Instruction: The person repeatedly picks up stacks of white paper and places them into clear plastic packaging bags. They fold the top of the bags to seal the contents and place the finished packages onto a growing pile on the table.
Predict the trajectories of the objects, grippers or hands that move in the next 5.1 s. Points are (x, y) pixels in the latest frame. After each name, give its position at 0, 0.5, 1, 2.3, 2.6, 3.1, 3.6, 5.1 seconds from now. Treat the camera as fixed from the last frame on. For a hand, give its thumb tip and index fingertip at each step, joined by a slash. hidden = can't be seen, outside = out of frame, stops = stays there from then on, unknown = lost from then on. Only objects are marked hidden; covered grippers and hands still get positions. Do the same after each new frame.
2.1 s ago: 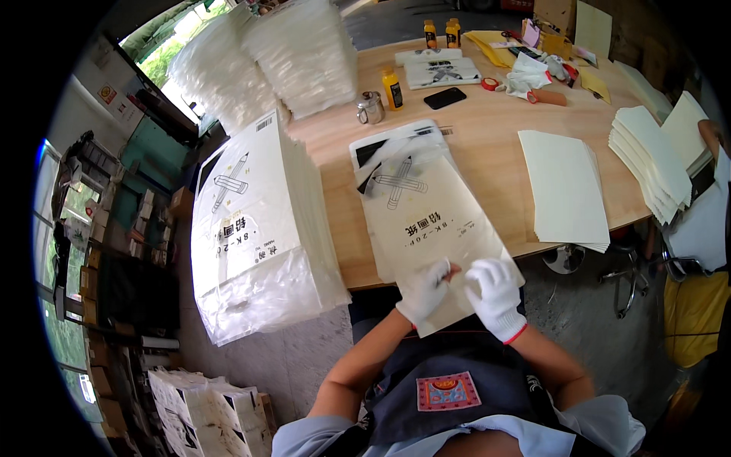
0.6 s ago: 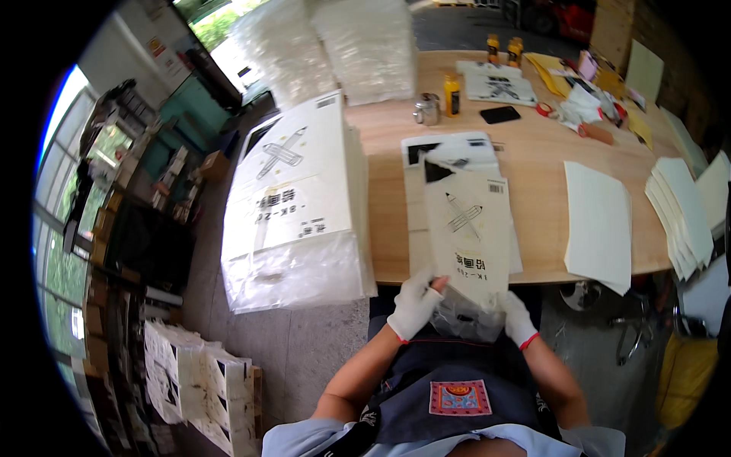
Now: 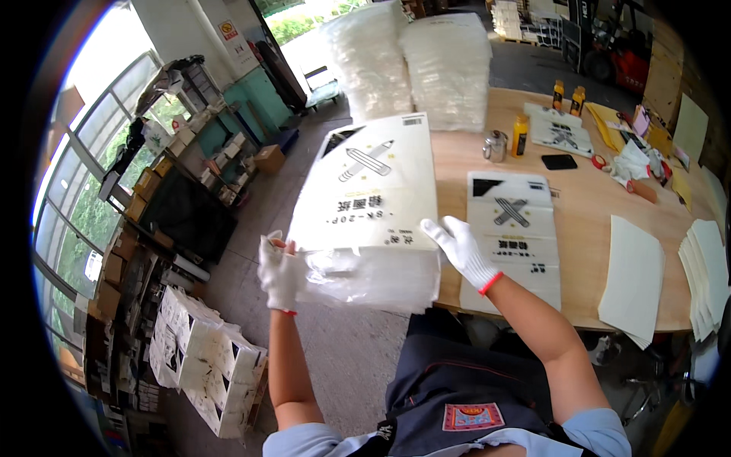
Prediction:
printed clear plastic bag with paper: (368, 194) (349, 194) (359, 190) stops
clear plastic bag with pencil print: (513, 234) (513, 234) (513, 234) (522, 243) (546, 299) (528, 249) (523, 262) (538, 245)
thin stack of white paper: (632, 278) (632, 278) (632, 278) (632, 278) (632, 278) (634, 280) (612, 308) (537, 283)
left hand: (292, 240)/(284, 238) (284, 258)/(289, 243) (460, 324)/(462, 313) (542, 259)/(549, 249) (567, 381)/(581, 379) (541, 310)/(548, 307) (567, 304)/(569, 313) (548, 327)/(568, 317)
right hand: (431, 223)/(444, 230) (384, 243)/(399, 194) (479, 351)/(476, 347) (545, 298)/(540, 311) (522, 304)/(525, 301) (596, 324)/(604, 314) (568, 343)/(577, 334) (539, 302)/(540, 291)

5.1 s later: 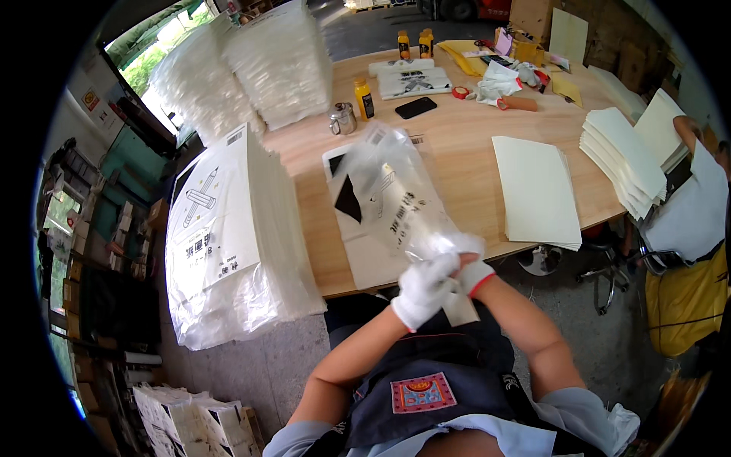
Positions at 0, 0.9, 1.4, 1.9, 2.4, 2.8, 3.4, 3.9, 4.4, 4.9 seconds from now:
clear plastic bag with pencil print: (396, 202) (406, 280) (412, 260) (368, 235) (203, 224) (212, 214) stops
thin stack of white paper: (420, 238) (405, 278) (410, 248) (364, 228) (203, 219) (212, 209) stops
clear plastic bag with pencil print: hidden (380, 205) (380, 205) (380, 205) (380, 205) (380, 205) (392, 198) (390, 198) (401, 211) (413, 204)
left hand: (447, 277)/(465, 260) (374, 368)/(368, 371) (367, 360)/(363, 357) (352, 306)/(344, 310) (198, 318)/(198, 319) (398, 280)/(394, 270) (399, 227)/(396, 232) (394, 198)/(395, 189) (422, 257)/(428, 247) (456, 254)/(462, 248)
right hand: (432, 255)/(430, 243) (481, 348)/(490, 349) (482, 343)/(487, 344) (419, 290)/(408, 284) (277, 270)/(297, 253) (406, 327)/(415, 326) (415, 246)/(417, 250) (428, 246)/(431, 255) (445, 263)/(443, 257) (517, 232)/(519, 227)

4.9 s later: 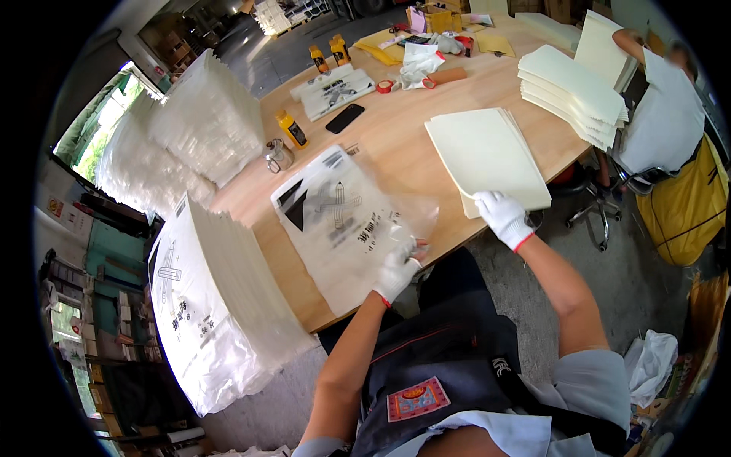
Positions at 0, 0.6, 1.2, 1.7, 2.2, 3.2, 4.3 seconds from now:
clear plastic bag with pencil print: (356, 223) (356, 238) (302, 234) (336, 220) (351, 252) (371, 276) (192, 291)
thin stack of white paper: (482, 158) (454, 235) (385, 249) (386, 242) (371, 259) (372, 264) (186, 289)
left hand: (421, 253)/(425, 245) (444, 284)/(426, 250) (312, 226)/(309, 199) (422, 283)/(430, 258) (417, 306)/(416, 299) (372, 372)/(365, 371) (197, 379)/(197, 378)
right hand: (478, 210)/(478, 204) (465, 243)/(461, 240) (450, 271)/(455, 265) (400, 242)/(392, 235) (433, 303)/(429, 288) (476, 331)/(483, 330) (235, 315)/(264, 300)

